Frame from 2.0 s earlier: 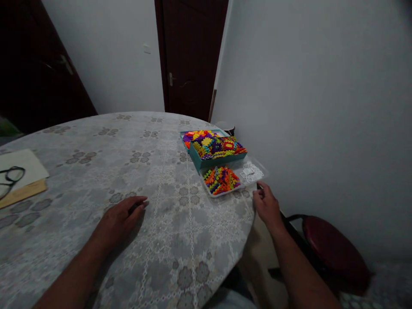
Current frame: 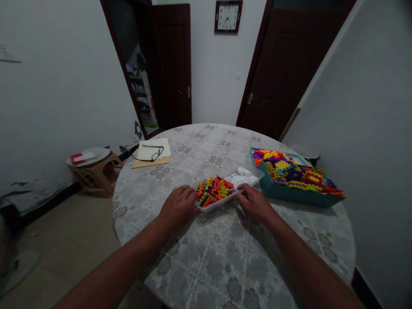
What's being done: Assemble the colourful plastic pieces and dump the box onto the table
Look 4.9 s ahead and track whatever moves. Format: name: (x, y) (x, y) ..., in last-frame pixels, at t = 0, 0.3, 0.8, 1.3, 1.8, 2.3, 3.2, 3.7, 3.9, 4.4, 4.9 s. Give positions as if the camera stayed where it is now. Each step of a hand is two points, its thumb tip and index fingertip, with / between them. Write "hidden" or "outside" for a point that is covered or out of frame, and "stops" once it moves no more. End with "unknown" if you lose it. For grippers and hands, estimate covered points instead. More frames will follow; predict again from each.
clear plastic box: (225, 189) (227, 182) (228, 180) (223, 179) (230, 177) (226, 170) (213, 162) (220, 151) (242, 160) (287, 236) (319, 239)
pile of colourful triangular pieces: (213, 191) (219, 186) (218, 182) (215, 181) (223, 177) (218, 175) (210, 173) stops
bunch of white window pieces: (242, 179) (239, 168) (239, 167) (234, 164) (235, 159) hidden hidden hidden (225, 157) stops
left hand: (194, 207)/(198, 200) (207, 201)/(209, 196) (208, 203)/(207, 193) (209, 201)/(205, 195) (222, 195)/(215, 195) (216, 183)/(218, 185) (195, 186)/(195, 184) (194, 180)/(202, 189) (210, 201)/(208, 198) (243, 262)/(235, 240) (208, 196)/(211, 181)
right hand: (238, 195)/(236, 191) (239, 192)/(239, 184) (231, 198)/(229, 193) (231, 200)/(227, 185) (237, 195)/(231, 189) (237, 196)/(232, 187) (236, 196)/(231, 189) (234, 206)/(229, 204) (252, 230)/(240, 224) (288, 265)/(276, 246) (308, 251)/(306, 249)

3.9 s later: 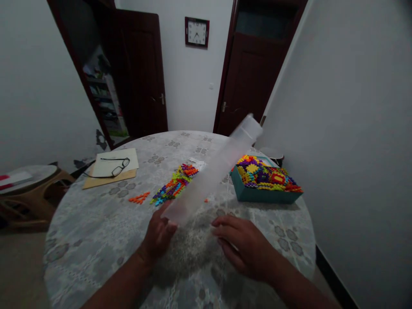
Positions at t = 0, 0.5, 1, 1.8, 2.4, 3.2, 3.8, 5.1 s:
clear plastic box: (212, 170) (258, 244) (288, 238) (285, 231) (282, 232) stops
pile of colourful triangular pieces: (175, 185) (175, 185) (179, 189) (185, 189) (184, 190) (182, 187) (186, 181) (180, 181)
left hand: (177, 221)/(178, 215) (216, 287)/(208, 260) (180, 212)/(184, 195) (178, 213)/(177, 194) (182, 211)/(181, 194) (176, 180)/(168, 175) (207, 192)/(205, 183) (225, 183)/(222, 175)
right hand: (226, 245)/(213, 241) (262, 275)/(250, 257) (280, 253)/(279, 251) (285, 249)/(285, 251) (264, 258)/(256, 242) (184, 241)/(180, 228) stops

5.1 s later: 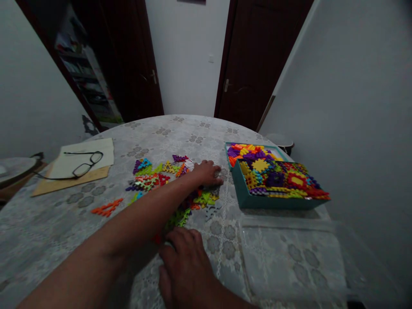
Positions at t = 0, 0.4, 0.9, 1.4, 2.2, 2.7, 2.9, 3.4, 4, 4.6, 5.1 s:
pile of colourful triangular pieces: (164, 182) (160, 184) (156, 193) (157, 193) (159, 182) (165, 183) (162, 182) (151, 185) (149, 186) (151, 193) (151, 193)
bunch of white window pieces: (193, 165) (200, 185) (194, 197) (194, 197) (194, 197) (194, 197) (194, 197) (206, 205) (206, 221) (205, 231) (215, 236)
left hand: (223, 182)/(220, 172) (209, 223)/(209, 214) (157, 248)/(167, 231) (159, 281)/(163, 235) (152, 205)/(164, 196) (184, 163)/(175, 156) (195, 159)/(182, 157) (206, 194)/(205, 192) (197, 203)/(193, 198) (223, 213)/(221, 201) (201, 242)/(204, 224)
right hand: (159, 273)/(159, 255) (157, 279)/(150, 276) (179, 250)/(176, 235) (169, 263)/(164, 239) (168, 260)/(167, 234) (167, 256)/(160, 243) (171, 254)/(162, 247) (176, 256)/(164, 252) outside outside outside

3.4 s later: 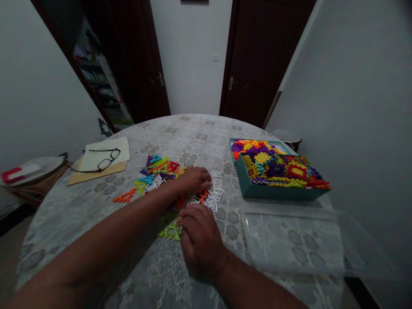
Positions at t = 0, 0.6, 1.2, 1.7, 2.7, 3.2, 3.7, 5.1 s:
pile of colourful triangular pieces: (162, 177) (161, 177) (163, 183) (163, 183) (163, 183) (163, 183) (167, 184) (169, 182)
bunch of white window pieces: (211, 194) (211, 207) (211, 216) (220, 220) (184, 222) (179, 222) (166, 224) (164, 231)
left hand: (211, 184)/(210, 184) (203, 191)/(199, 187) (227, 201)/(225, 191) (207, 225)/(209, 210) (184, 247)/(189, 227) (165, 229)/(173, 214) (170, 191)/(165, 176) (174, 190)/(175, 182)
right hand: (186, 231)/(176, 227) (154, 299)/(157, 290) (153, 302)/(157, 293) (149, 306)/(155, 305) (186, 245)/(178, 232) (191, 226)/(193, 207) (190, 228)/(189, 209) (187, 232)/(183, 219)

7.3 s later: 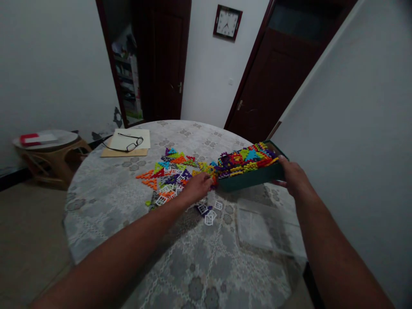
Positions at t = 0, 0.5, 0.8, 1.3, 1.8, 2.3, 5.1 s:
teal cardboard box: (251, 169) (228, 159) (219, 156) (204, 150) (202, 149) (209, 136) (275, 191)
pile of colourful square pieces: (247, 158) (224, 154) (211, 159) (191, 172) (186, 177) stops
left hand: (211, 181)/(213, 182) (187, 180)/(181, 168) (184, 179)/(177, 166) (179, 174)/(172, 163) (171, 172)/(171, 165) (175, 170)/(172, 164) (179, 174)/(174, 165)
right hand: (279, 156)/(277, 161) (239, 143)/(257, 140) (221, 139)/(241, 133) (191, 141)/(206, 127) (192, 146)/(202, 129) (199, 127)/(215, 109) (309, 199)/(309, 200)

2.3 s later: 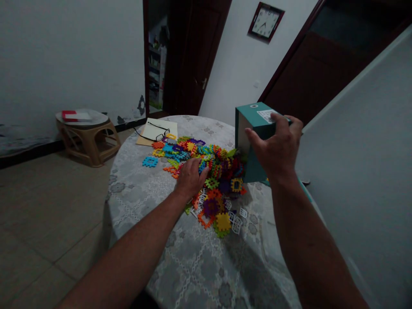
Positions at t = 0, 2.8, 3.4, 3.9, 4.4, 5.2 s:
teal cardboard box: (256, 142) (301, 208) stops
left hand: (206, 169)/(203, 161) (209, 173)/(204, 162) (210, 181)/(207, 170) (201, 174)/(201, 162) (199, 170)/(199, 157) (195, 175)/(192, 173)
right hand: (248, 131)/(269, 115) (344, 225)/(343, 226) (228, 194)/(227, 180) (215, 167)/(220, 158) (208, 162)/(213, 158) (213, 183)/(212, 176)

